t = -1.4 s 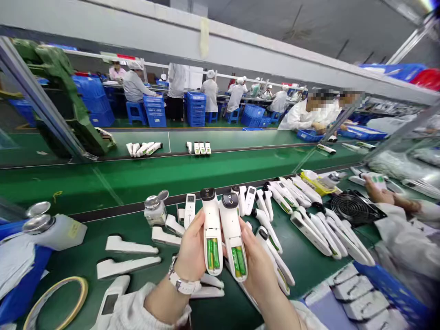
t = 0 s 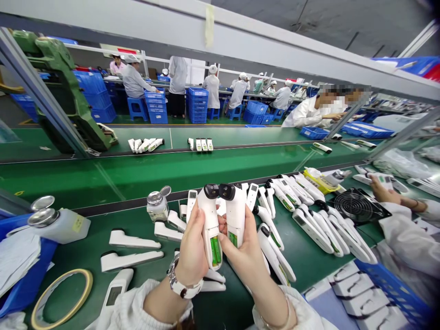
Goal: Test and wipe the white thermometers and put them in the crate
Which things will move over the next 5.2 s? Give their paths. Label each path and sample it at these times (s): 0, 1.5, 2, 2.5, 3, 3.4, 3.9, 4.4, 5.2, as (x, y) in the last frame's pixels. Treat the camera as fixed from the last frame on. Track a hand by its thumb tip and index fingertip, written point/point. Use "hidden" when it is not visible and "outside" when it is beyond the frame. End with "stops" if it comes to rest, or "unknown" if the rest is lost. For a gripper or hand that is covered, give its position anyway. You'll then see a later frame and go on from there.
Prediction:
white infrared thermometer: (210, 226) (186, 205) (192, 214) (191, 212) (203, 222) (201, 226) (205, 229) (211, 250) (218, 247)
white infrared thermometer: (234, 215) (196, 215) (230, 201) (231, 209) (232, 216) (233, 213) (234, 209) (223, 211) (238, 292)
white wiping cloth: hidden hidden (211, 213) (211, 213) (211, 213) (218, 207) hidden hidden hidden
left hand: (204, 208)/(210, 199) (179, 195)/(185, 190) (185, 198)/(189, 191) (185, 197)/(188, 185) (199, 202)/(208, 198) (195, 201)/(195, 186) (199, 203)/(199, 190) (211, 214)/(208, 198) (214, 215)/(216, 201)
right hand: (219, 232)/(237, 202) (199, 224)/(195, 213) (214, 210)/(212, 200) (233, 199)/(222, 204) (226, 211)/(223, 205) (216, 205)/(217, 202) (217, 213)/(218, 205) (221, 212)/(218, 210) (224, 260)/(220, 267)

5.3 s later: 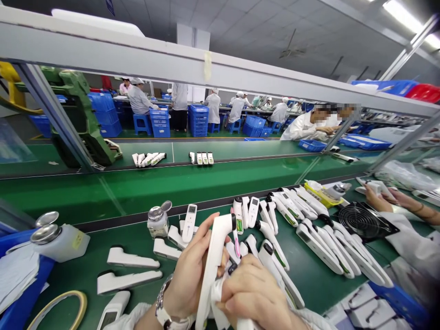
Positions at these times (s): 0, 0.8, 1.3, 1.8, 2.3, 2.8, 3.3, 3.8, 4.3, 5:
white infrared thermometer: (213, 266) (221, 275) (224, 278) (219, 271) (219, 255) (224, 243) (211, 249) (215, 255) (171, 225) (109, 226)
white infrared thermometer: (246, 324) (251, 320) (254, 316) (285, 303) (266, 281) (238, 269) (273, 226) (255, 267) (195, 227) (164, 195)
white wiping cloth: (218, 290) (225, 291) (230, 293) (234, 292) (234, 270) (229, 235) (237, 227) (228, 250) (185, 248) (158, 229)
left hand: (214, 230)/(218, 216) (217, 249)/(222, 227) (216, 252)/(220, 229) (214, 240)/(218, 223) (212, 230)/(216, 219) (216, 231)/(219, 219) (207, 227)/(211, 213) (210, 227)/(209, 213) (164, 207)/(157, 194) (88, 210)/(85, 199)

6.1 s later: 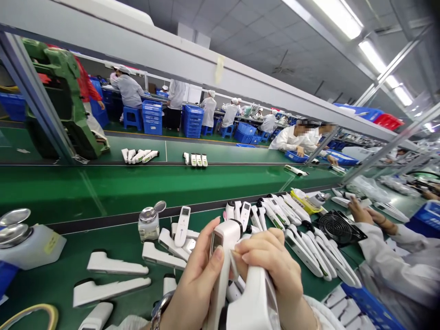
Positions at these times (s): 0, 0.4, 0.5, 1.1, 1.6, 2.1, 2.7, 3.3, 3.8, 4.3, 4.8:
white infrared thermometer: (221, 268) (223, 271) (222, 272) (224, 275) (221, 279) (223, 278) (224, 278) (221, 270) (217, 269) (213, 271) (206, 272)
white infrared thermometer: (254, 303) (257, 307) (256, 306) (258, 317) (252, 319) (247, 321) (252, 314) (248, 286) (347, 249) (318, 226) (253, 259)
white wiping cloth: (235, 268) (237, 274) (236, 274) (238, 262) (241, 283) (236, 266) (234, 278) (238, 248) (268, 230) (296, 253) (296, 253)
left hand: (219, 246)/(217, 222) (219, 249)/(219, 223) (217, 249)/(219, 224) (219, 247)/(218, 223) (220, 242)/(225, 227) (220, 241)/(224, 226) (220, 242)/(224, 225) (219, 239)/(220, 225) (215, 236)/(217, 222) (214, 231)/(228, 229) (212, 229)/(223, 251)
right hand: (240, 261)/(244, 272) (243, 266)/(243, 273) (244, 269)/(242, 274) (246, 269)/(240, 276) outside (250, 281)/(240, 287) (245, 263)/(239, 275) (243, 254)/(240, 262) (302, 228)/(311, 228) (294, 226)/(300, 227) (251, 247)/(239, 238)

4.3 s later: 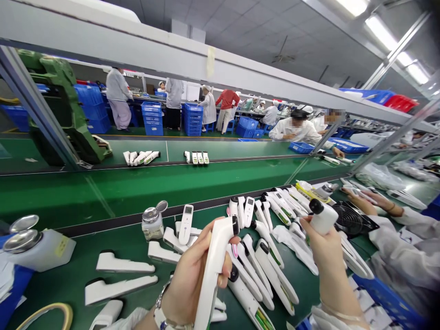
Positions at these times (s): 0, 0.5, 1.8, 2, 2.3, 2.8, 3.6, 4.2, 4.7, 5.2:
white infrared thermometer: (214, 268) (206, 269) (189, 233) (189, 232) (190, 232) (184, 236) (210, 270) (216, 257) (217, 259) (220, 260)
white infrared thermometer: (322, 217) (255, 254) (227, 275) (227, 272) (231, 276) (223, 286) (238, 317) (244, 323) (245, 327) (247, 326)
white wiping cloth: (294, 245) (294, 245) (294, 245) (294, 245) (294, 245) (289, 241) (283, 259) (273, 292) (273, 320) (277, 329)
left hand: (213, 228)/(228, 225) (212, 225)/(223, 247) (206, 229)/(167, 199) unknown
right hand: (298, 218)/(305, 219) (253, 242)/(241, 233) (226, 286)/(213, 242) (228, 286)/(213, 246) (237, 285)/(214, 258) (277, 231)/(275, 227) unknown

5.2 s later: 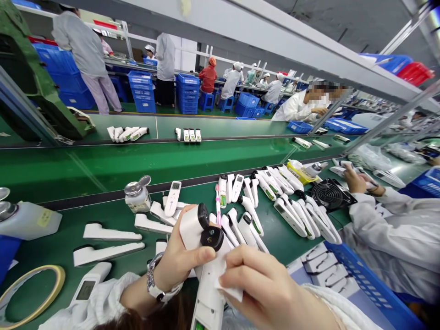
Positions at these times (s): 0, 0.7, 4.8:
white infrared thermometer: (193, 226) (198, 226) outside
white infrared thermometer: (210, 280) (212, 279) (145, 315)
white wiping cloth: (230, 282) (222, 289) (276, 233)
left hand: (215, 249)/(203, 217) (218, 249)/(206, 216) (291, 308)/(280, 300)
right hand: (229, 274)/(221, 274) (228, 278)/(217, 277) (270, 297)/(267, 292)

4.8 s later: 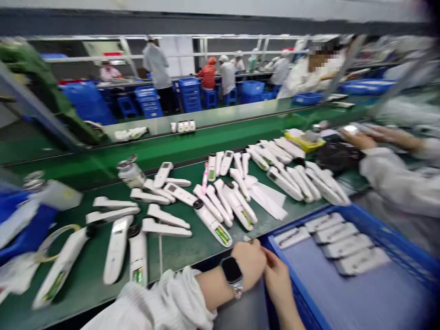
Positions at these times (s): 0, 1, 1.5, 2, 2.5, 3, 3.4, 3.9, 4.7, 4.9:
left hand: (272, 258)/(265, 254) (258, 251)/(255, 256) (256, 250)/(261, 250) (254, 247)/(261, 244) (258, 253)/(257, 256) (257, 250)/(255, 254) (250, 253)/(251, 256) (192, 267)/(195, 279) (122, 284)/(129, 289) (119, 289)/(129, 291)

